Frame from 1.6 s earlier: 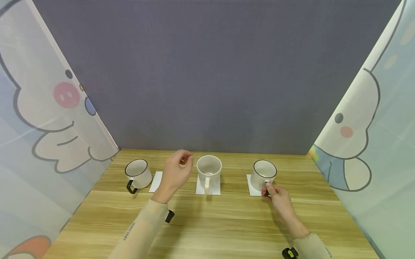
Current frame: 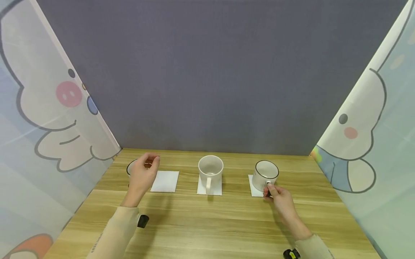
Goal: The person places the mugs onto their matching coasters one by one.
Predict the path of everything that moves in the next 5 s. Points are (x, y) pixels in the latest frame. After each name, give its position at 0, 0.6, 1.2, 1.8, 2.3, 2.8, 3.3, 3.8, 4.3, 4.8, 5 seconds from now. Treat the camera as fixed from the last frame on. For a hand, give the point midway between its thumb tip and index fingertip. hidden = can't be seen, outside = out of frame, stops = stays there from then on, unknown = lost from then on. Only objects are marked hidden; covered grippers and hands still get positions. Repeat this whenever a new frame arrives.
left hand: (155, 160) (142, 163) (127, 172) (124, 180) (124, 185) (127, 187) stops

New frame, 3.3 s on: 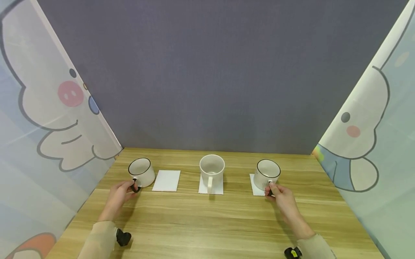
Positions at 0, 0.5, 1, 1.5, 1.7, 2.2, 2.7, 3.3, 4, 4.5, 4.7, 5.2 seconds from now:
right hand: (271, 190) (271, 190) (273, 189) (274, 186) (270, 185) (259, 180) (253, 177) (244, 175) (235, 176) (225, 175) (222, 175) (213, 173)

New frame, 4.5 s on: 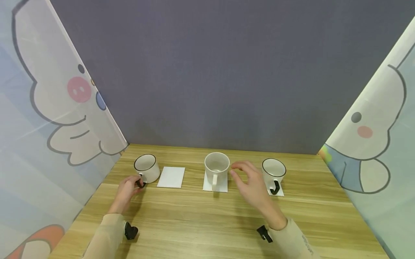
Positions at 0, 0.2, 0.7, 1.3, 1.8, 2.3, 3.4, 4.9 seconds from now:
right hand: (231, 173) (227, 172) (219, 170) (212, 168) (207, 165) (200, 161) (186, 155) (177, 159)

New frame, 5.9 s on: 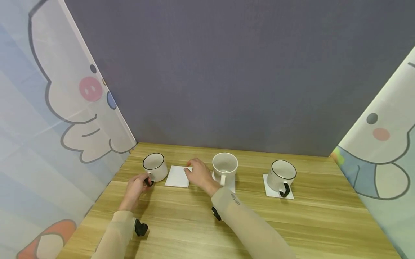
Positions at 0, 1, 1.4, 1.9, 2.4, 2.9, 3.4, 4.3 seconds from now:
right hand: (183, 170) (184, 181) (184, 182) stops

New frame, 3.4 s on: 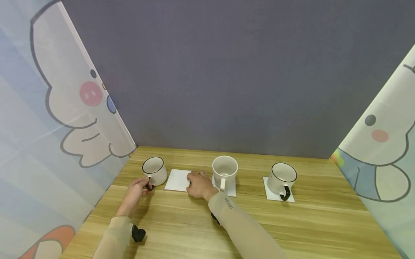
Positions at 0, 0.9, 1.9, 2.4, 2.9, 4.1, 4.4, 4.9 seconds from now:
white mug with black rim and handle: (155, 171) (155, 171) (156, 168) (158, 168) (161, 168) (169, 167) (171, 168) (173, 169)
left hand: (145, 183) (145, 184) (145, 181) (148, 181) (150, 181) (158, 180) (161, 180) (163, 181)

